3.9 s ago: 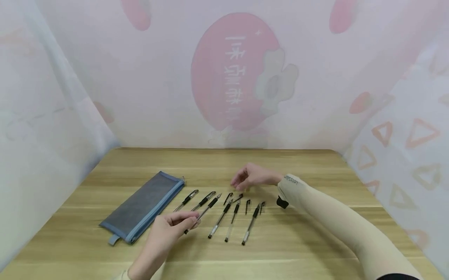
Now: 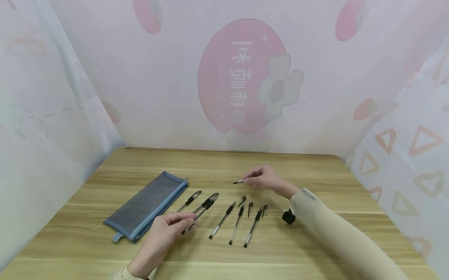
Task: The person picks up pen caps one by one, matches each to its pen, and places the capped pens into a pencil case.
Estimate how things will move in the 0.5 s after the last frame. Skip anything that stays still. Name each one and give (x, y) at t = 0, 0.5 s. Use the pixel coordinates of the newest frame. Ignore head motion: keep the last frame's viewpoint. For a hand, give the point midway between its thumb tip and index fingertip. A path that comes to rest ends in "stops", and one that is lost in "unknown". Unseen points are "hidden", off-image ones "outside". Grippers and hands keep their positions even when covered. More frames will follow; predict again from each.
clear pen cap with black clip: (239, 181) (246, 188)
right hand: (238, 180) (245, 187)

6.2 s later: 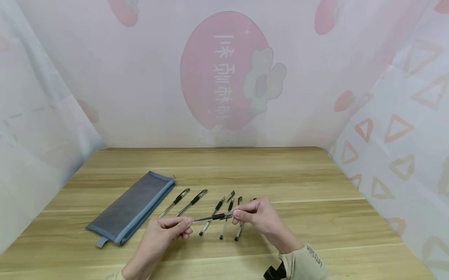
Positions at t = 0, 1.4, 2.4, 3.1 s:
black gel pen: (209, 219) (209, 215) (211, 213) (214, 208)
clear pen cap with black clip: (228, 215) (228, 211) (229, 209) (232, 199)
right hand: (226, 213) (226, 209) (227, 205) (230, 195)

